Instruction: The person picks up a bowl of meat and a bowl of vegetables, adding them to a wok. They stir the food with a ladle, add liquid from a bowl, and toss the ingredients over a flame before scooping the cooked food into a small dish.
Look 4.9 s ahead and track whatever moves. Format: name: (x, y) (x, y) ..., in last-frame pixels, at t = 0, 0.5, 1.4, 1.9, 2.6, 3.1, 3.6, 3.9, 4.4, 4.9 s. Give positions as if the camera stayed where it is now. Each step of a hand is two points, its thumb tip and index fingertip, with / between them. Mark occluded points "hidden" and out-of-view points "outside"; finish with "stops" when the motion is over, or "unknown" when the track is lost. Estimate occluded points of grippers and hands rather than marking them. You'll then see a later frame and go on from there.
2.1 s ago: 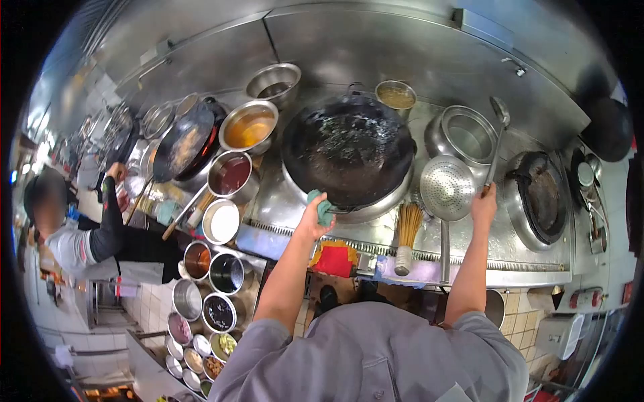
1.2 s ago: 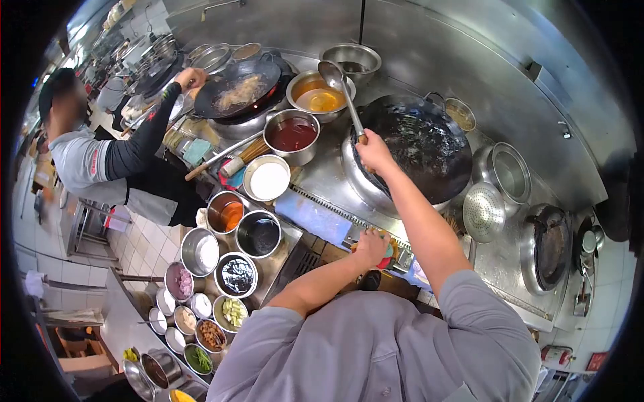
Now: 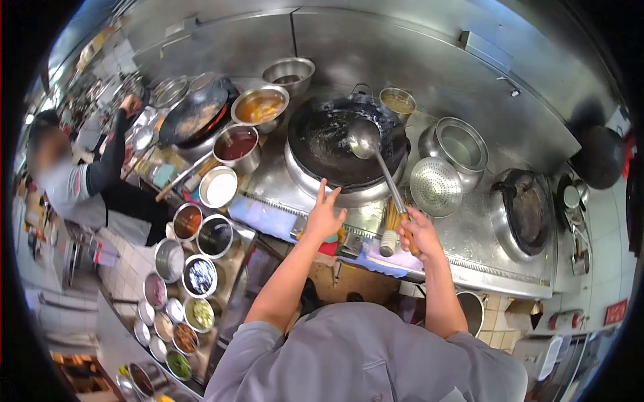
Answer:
long-handled steel ladle: (382, 169) (372, 172) (379, 142) (386, 151) (404, 170) (412, 179) (385, 148) (391, 175) (361, 165) (375, 161)
small steel meat bowl: hidden outside outside (277, 392) (336, 133) (339, 124) (305, 124) (254, 267) outside outside
sliced meat with scallions: hidden outside outside (279, 387) (335, 144) (348, 146) stops
left hand: (343, 214)/(337, 192) (298, 373)/(291, 372) outside outside (331, 139)/(329, 138) (326, 135)/(326, 129) (294, 136)/(296, 139) (251, 286)/(251, 288) outside outside
right hand: (401, 223)/(400, 209) (402, 202)/(396, 181) (414, 163)/(407, 149) (417, 187)/(417, 180) (408, 239)/(414, 233) (410, 252)/(418, 244) (404, 221)/(403, 211) (419, 211)/(409, 206) (387, 177)/(375, 181) (399, 179)/(388, 182)

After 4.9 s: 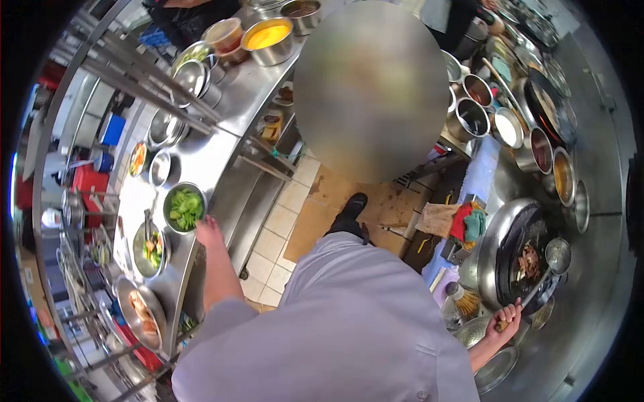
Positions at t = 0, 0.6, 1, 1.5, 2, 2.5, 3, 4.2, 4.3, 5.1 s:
long-handled steel ladle: (538, 285) (504, 333) (514, 336) (521, 326) (548, 259) (502, 120) (500, 110) (535, 283) (526, 290) (544, 273)
steel vegetable bowl: (184, 208) (516, 183) (567, 265) (559, 280) (377, 150) (183, 181) hidden hidden hidden hidden
sliced green peppers: (185, 209) (496, 169) (546, 252) (527, 271) (527, 271) (527, 271) (527, 271) (530, 268) (525, 265) (524, 258)
left hand: (197, 219)/(198, 217) (478, 170)/(477, 175) (552, 252)/(551, 247) (545, 261)/(545, 257) (347, 148)/(350, 146) (206, 166)/(217, 163) (369, 152)/(367, 155) (520, 256)/(518, 251) (528, 255)/(526, 251) (520, 256)/(519, 254)
right hand: (520, 306)/(520, 296) (480, 345)/(488, 344) (456, 353)/(465, 353) (467, 348)/(479, 349) (504, 294)/(511, 289) (488, 163)/(492, 158) (494, 136)/(492, 135) (482, 309)/(491, 317) (476, 340)/(499, 335) (512, 319)/(527, 313)

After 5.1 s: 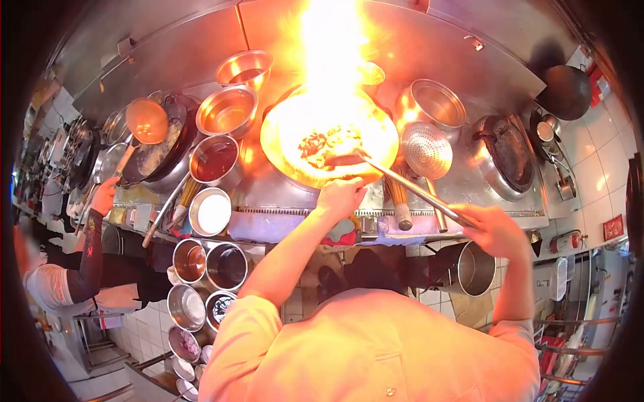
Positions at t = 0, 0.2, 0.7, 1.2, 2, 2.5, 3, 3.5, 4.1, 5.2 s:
long-handled steel ladle: (397, 179) (425, 196) (385, 144) (456, 176) (481, 286) (486, 307) (479, 266) (391, 164) (385, 146) (271, 339)
sliced green peppers: (337, 143) (348, 158) (336, 136) (344, 132) stops
tan towel: hidden hidden hidden hidden (304, 271) (332, 248) stops
left hand: (367, 189)/(361, 188) (376, 184)/(369, 183) (365, 209)/(358, 208) (379, 253)/(383, 240) (305, 318)/(303, 319) (325, 264)/(324, 258) (355, 180)/(354, 174) (320, 267)/(315, 248) (297, 306)/(298, 308) unknown
right hand: (465, 230)/(454, 204) (493, 239)/(480, 218) (437, 201)/(431, 178) (465, 256)/(460, 242) (469, 303)/(469, 303) (480, 331)/(479, 331) (485, 326)/(476, 313) (419, 206)/(419, 207) (401, 204)/(404, 188) (339, 341)/(322, 325)

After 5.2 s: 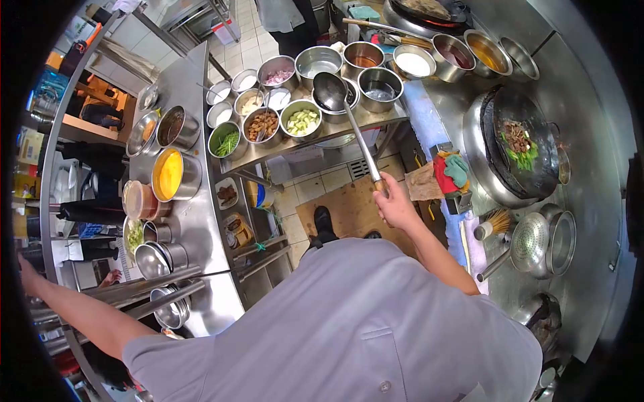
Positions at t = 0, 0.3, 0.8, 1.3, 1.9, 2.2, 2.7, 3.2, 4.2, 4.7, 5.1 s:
long-handled steel ladle: (353, 126) (351, 130) (485, 124) (548, 211) (543, 216) (556, 189) (536, 187) (480, 109) (409, 112) (419, 103) (414, 96)
squeeze bottle with yellow bands: hidden hidden (67, 166) (510, 117) (535, 129) (524, 115) outside hidden hidden hidden hidden
right hand: (374, 194)/(381, 176) (362, 201)/(367, 185) (462, 222)/(474, 203) (515, 245)/(519, 241) (516, 254)/(517, 247) (528, 230)/(532, 225) (521, 207)/(520, 203) (478, 188)/(482, 173) (429, 162)/(431, 149) (446, 164)/(447, 148) (448, 158)/(443, 145)

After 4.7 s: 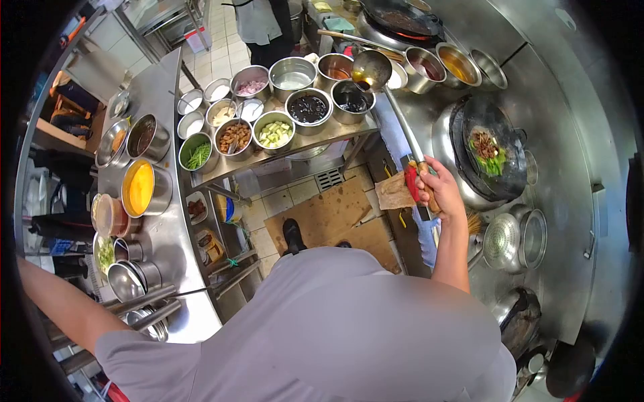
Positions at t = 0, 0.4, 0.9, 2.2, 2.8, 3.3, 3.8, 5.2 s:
long-handled steel ladle: (396, 116) (393, 109) (506, 133) (526, 180) (516, 182) (498, 180) (517, 177) (506, 159)
sliced green peppers: (491, 162) (491, 162) (491, 162) (491, 162) (492, 160) (482, 148) (483, 148) (493, 136)
dark sauce squeeze bottle: hidden hidden (32, 190) (543, 122) hidden hidden hidden hidden
right hand: (423, 173)/(422, 158) (425, 168)/(419, 156) (500, 199)/(503, 184) (506, 200)/(504, 200) (500, 220)/(504, 213) (493, 194)/(492, 196) (501, 194)/(501, 192) (490, 180)/(493, 183)

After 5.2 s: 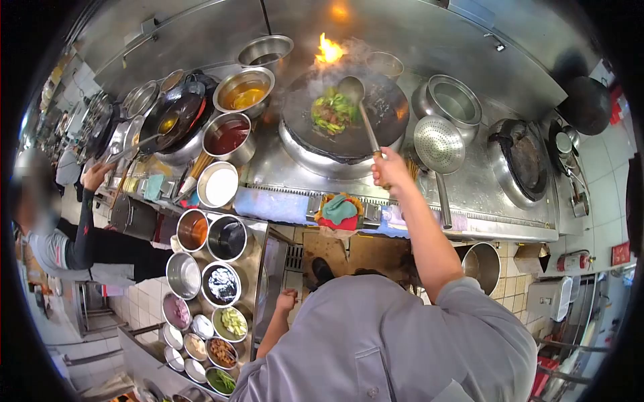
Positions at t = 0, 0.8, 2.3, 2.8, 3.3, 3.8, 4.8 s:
long-handled steel ladle: (364, 119) (367, 143) (356, 133) (353, 137) (376, 108) (364, 130) (451, 135)
sliced meat with scallions: (335, 115) hidden (326, 117) (315, 124) (337, 114) (332, 126) (348, 122)
sliced green peppers: (332, 111) (349, 130) (327, 122) (330, 128) (340, 123) (337, 129) (348, 116)
left hand: (296, 290)/(295, 290) (297, 275)/(298, 274) (293, 291)/(294, 292) (291, 290)/(291, 291) (293, 281)/(293, 279) (289, 284)/(289, 282) (299, 274)/(299, 275)
right hand: (376, 157)/(380, 149) (421, 194)/(411, 169) (369, 179)/(372, 170) (389, 205)/(391, 186) (382, 153)/(389, 143) (418, 183)/(412, 161) (440, 204)/(450, 194)

